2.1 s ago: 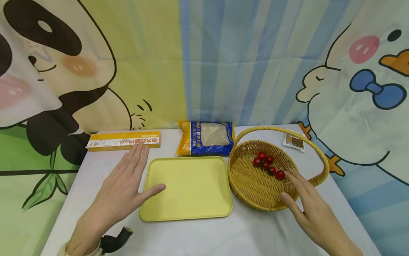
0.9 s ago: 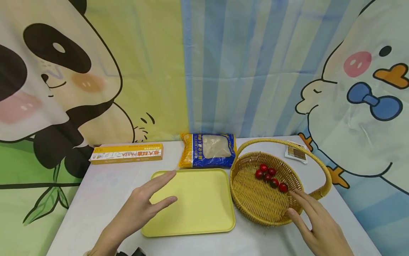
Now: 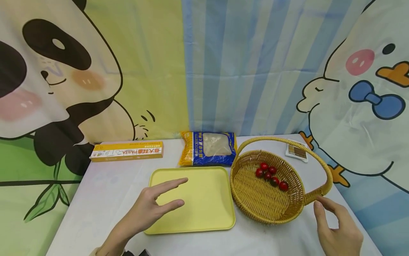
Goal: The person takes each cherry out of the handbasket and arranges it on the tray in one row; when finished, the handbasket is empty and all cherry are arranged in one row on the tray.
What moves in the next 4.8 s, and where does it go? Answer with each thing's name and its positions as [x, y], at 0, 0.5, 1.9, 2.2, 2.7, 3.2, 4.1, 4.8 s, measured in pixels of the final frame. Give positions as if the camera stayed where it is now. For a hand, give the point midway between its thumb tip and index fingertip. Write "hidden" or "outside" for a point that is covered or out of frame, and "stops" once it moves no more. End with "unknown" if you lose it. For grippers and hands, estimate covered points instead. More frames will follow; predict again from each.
left hand: [183, 191] [182, 192] [202, 188] [207, 185] [219, 179] [232, 175] [249, 175] [257, 172]
right hand: [320, 200] [331, 199] [315, 193] stops

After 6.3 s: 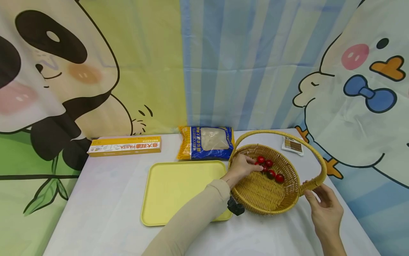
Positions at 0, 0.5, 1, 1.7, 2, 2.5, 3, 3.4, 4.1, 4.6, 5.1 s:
dark red cherry with stem: [257, 165] [257, 165] [257, 165] [257, 165] [258, 166] [260, 166] [260, 167] [260, 167] [262, 165] [257, 169] [253, 173]
left hand: [259, 165] [258, 166] [258, 167] [259, 167] [260, 168] [261, 169] [261, 169] [260, 169] [264, 167] [260, 171] [256, 174]

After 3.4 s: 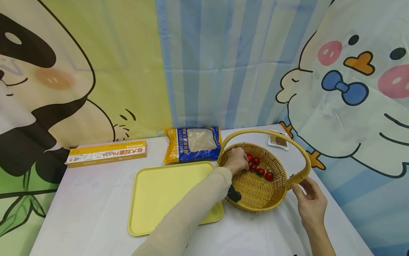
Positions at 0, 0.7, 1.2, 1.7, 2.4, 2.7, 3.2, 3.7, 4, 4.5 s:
dark red cherry with stem: [248, 165] [250, 163] [245, 167] [242, 172] [217, 178] [209, 178] [191, 179] [174, 179] [162, 180] [151, 180]
left hand: [248, 166] [252, 164] [248, 169] [244, 173] [219, 179] [210, 180] [192, 182] [173, 181] [162, 181] [151, 181]

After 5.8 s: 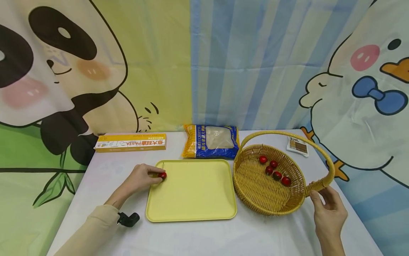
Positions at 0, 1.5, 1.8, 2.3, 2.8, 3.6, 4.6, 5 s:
left hand: [161, 178] [231, 161] [241, 162] [264, 164] [272, 163] [269, 159] [270, 164] [270, 167]

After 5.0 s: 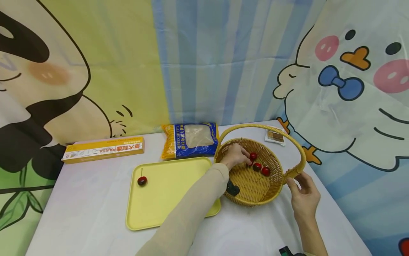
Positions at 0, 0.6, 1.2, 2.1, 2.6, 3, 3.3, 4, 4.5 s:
dark red cherry with stem: [249, 163] [250, 162] [252, 159] [234, 162] [191, 161] [166, 164] [157, 165] [153, 168] [152, 169]
left hand: [250, 160] [250, 162] [252, 159] [233, 160] [189, 161] [164, 164] [154, 165] [151, 168] [152, 169]

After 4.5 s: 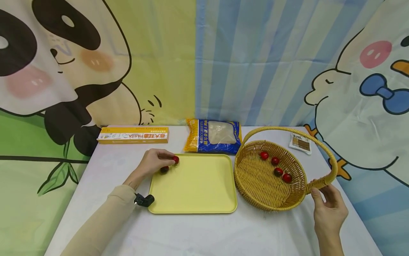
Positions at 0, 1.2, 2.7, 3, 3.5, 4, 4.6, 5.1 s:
dark red cherry with stem: [175, 160] [182, 166] [175, 163] stops
left hand: [174, 160] [180, 164] [227, 154] [247, 155] [267, 159] [271, 156] [266, 157] [264, 155]

